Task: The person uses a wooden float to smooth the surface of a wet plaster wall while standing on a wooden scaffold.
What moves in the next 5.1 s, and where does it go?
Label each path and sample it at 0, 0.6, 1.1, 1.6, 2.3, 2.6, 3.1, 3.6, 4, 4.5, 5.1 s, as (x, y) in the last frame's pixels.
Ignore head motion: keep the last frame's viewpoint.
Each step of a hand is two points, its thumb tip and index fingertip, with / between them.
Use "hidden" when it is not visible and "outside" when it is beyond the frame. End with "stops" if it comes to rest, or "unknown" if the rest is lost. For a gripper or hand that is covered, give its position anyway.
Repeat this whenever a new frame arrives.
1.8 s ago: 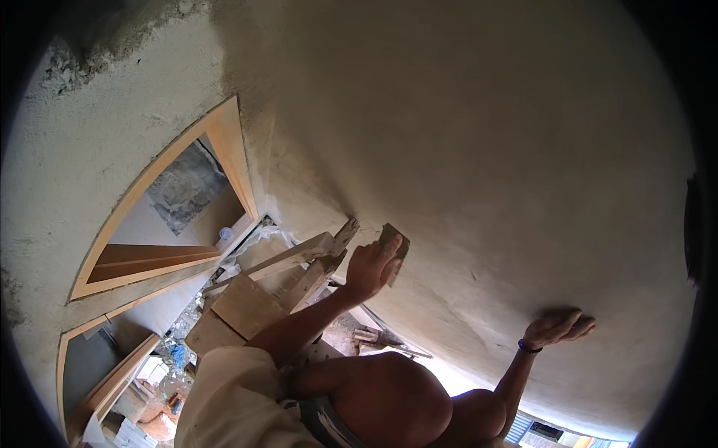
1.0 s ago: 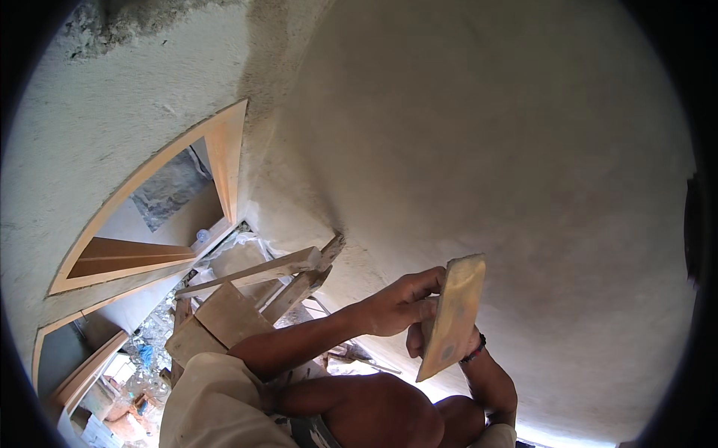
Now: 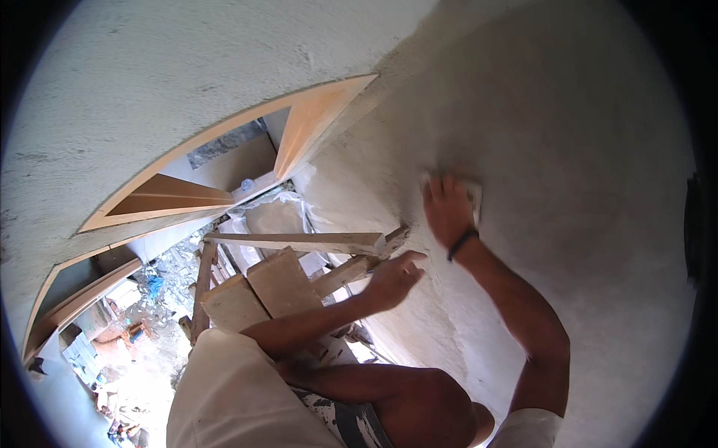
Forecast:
wooden plastering float: (453, 195) (467, 235) (448, 325) (453, 325) (440, 225) (459, 232) (460, 247) (459, 216) (418, 212) (421, 202) (413, 180)
left hand: (422, 272)/(419, 257) (441, 295)/(442, 283) (390, 332)/(393, 325) (442, 325)/(450, 307) (445, 227)/(450, 203) (461, 237)/(468, 214) (460, 255)/(466, 230) (465, 225)/(465, 194) (415, 198)/(402, 178) (417, 187)/(408, 168) (418, 171)/(412, 148)
right hand: (436, 204)/(433, 183) (451, 243)/(452, 224) (455, 331)/(452, 307) (452, 324)/(431, 325) (593, 365)/(603, 356) (587, 361)/(601, 354) (589, 365)/(599, 356) stops

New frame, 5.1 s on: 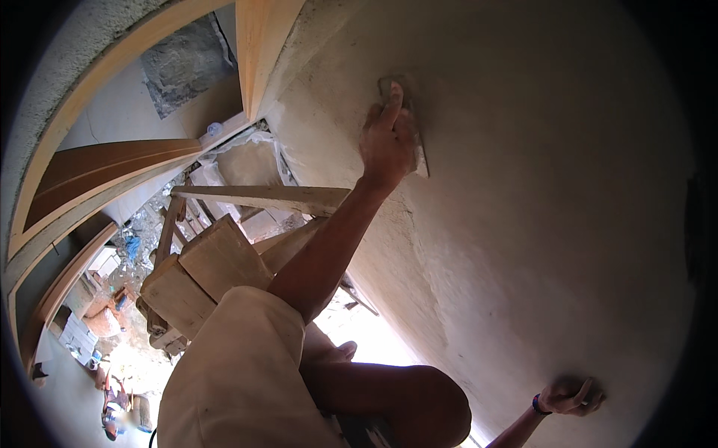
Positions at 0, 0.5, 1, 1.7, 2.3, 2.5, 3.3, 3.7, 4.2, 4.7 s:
wooden plastering float: (404, 125) (440, 145) (457, 129) (392, 114) (445, 136) (390, 73) (408, 71) (421, 71) (462, 67) (477, 143)
left hand: (412, 114)/(406, 82) (449, 137)/(448, 101) (461, 118)/(463, 81) (389, 82)/(382, 73) (441, 117)/(436, 84) (381, 46)/(370, 36) (395, 44)/(383, 27) (421, 38)/(408, 16) (465, 53)/(455, 13) (472, 127)/(473, 83)

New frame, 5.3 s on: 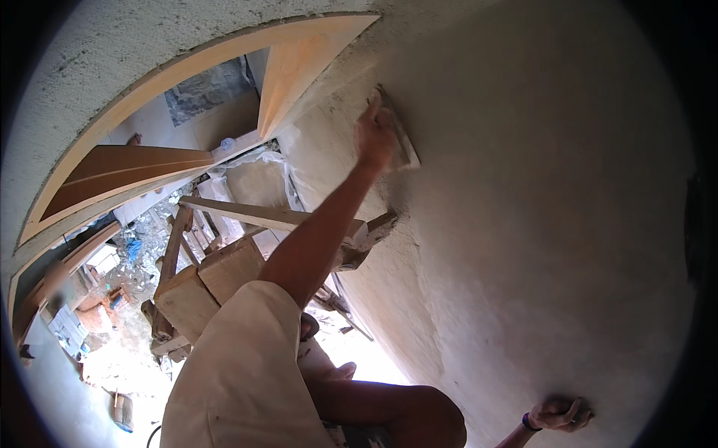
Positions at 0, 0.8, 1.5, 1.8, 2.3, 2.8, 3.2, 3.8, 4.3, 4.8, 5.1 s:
wooden plastering float: (395, 132) (424, 169) (440, 166) (411, 126) (420, 142) (393, 124) (395, 124) (514, 136) (547, 173) (496, 46) (431, 89)
left hand: (399, 115)/(390, 93) (424, 157)/(421, 129) (436, 147)/(432, 116) (408, 108)/(400, 84) (410, 119)/(403, 93) (386, 106)/(380, 95) (384, 103)/(376, 85) (518, 120)/(521, 75) (548, 196)/(580, 175) (511, 66)/(541, 37) (437, 96)/(442, 62)

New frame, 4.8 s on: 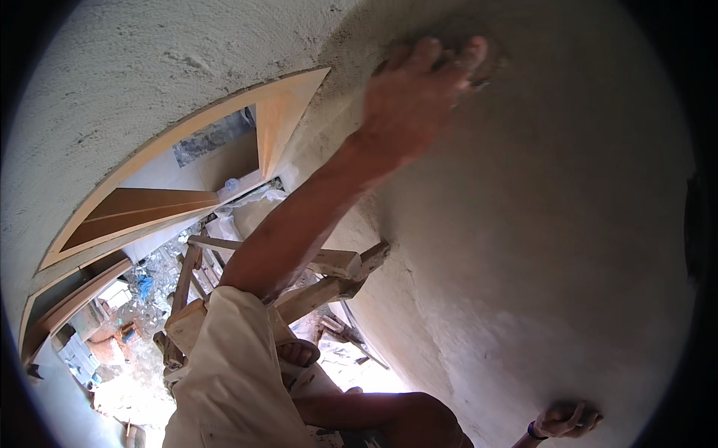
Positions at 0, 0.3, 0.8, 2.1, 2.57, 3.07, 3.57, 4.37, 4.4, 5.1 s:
wooden plastering float: (438, 67) (394, 119) (466, 126) (532, 84) (497, 184) (482, 183) (436, 200) (503, 169) (509, 181) (480, 103)
left hand: (457, 83)/(479, 46) (401, 124)/(401, 91) (475, 110)/(452, 69) (532, 108)/(552, 64) (511, 194)/(534, 162) (487, 180)/(484, 134) (443, 192)/(435, 156) (493, 136)/(476, 94) (509, 166)/(498, 118) (494, 86)/(481, 38)

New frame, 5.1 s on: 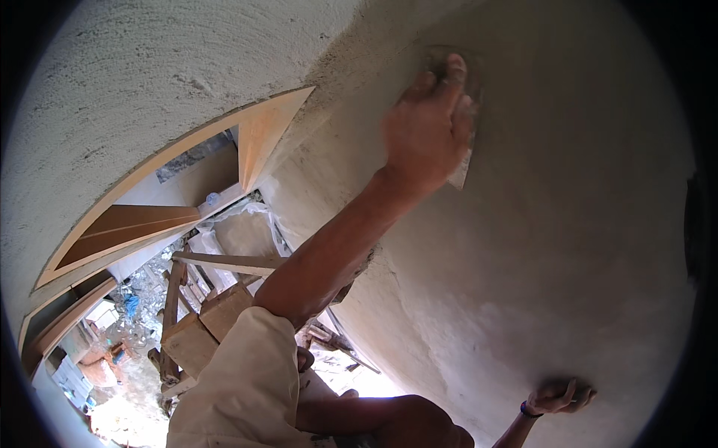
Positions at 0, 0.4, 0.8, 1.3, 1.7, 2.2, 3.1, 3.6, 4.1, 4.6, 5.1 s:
wooden plastering float: (453, 115) (541, 126) (426, 82) (440, 115) (473, 175) (612, 147) (489, 161) (471, 172) (553, 217) (638, 92) (611, 124)
left hand: (466, 100)/(454, 55) (563, 149)/(591, 109) (431, 100)/(436, 59) (446, 100)/(421, 68) (479, 165)/(475, 122) (627, 174)/(659, 139) (501, 157)/(506, 112) (481, 165)/(480, 119) (548, 240)/(585, 212) unknown
right hand: (567, 389)/(579, 379) (568, 390)/(577, 379) (568, 391)/(576, 381) (565, 386)/(575, 375) (566, 385)/(575, 376) (565, 387)/(575, 377) (564, 385)/(572, 374) (563, 384)/(572, 374) stops

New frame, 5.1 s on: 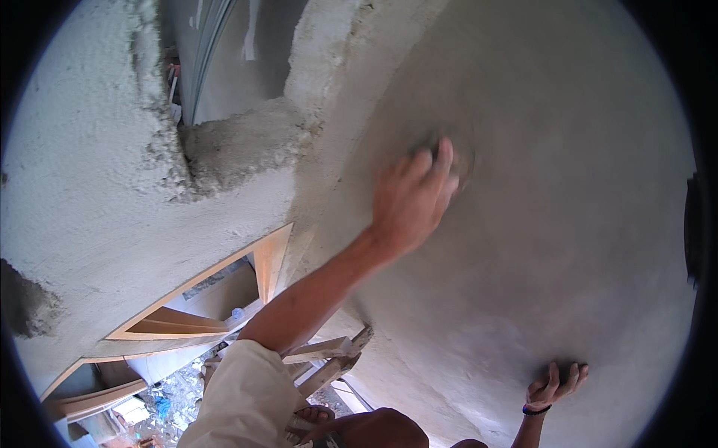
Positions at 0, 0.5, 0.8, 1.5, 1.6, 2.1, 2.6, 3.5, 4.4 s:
wooden plastering float: (438, 170) (467, 188) (462, 114) (450, 215) (487, 168) (484, 314) (523, 315) (498, 309) (463, 325)
left hand: (447, 176)/(440, 137) (479, 196)/(481, 156) (483, 128)/(471, 81) (460, 224)/(463, 184) (497, 191)/(493, 141) (486, 336)/(486, 294) (478, 350)/(472, 306) (423, 384)/(431, 357) (462, 349)/(460, 316)
right hand: (555, 377)/(557, 363) (552, 375)/(553, 362) (549, 374)/(551, 360) (545, 372)/(542, 360) (550, 373)/(547, 362) (512, 375)/(515, 363) (513, 333)/(528, 310) (494, 322)/(482, 296) (457, 352)/(466, 323)

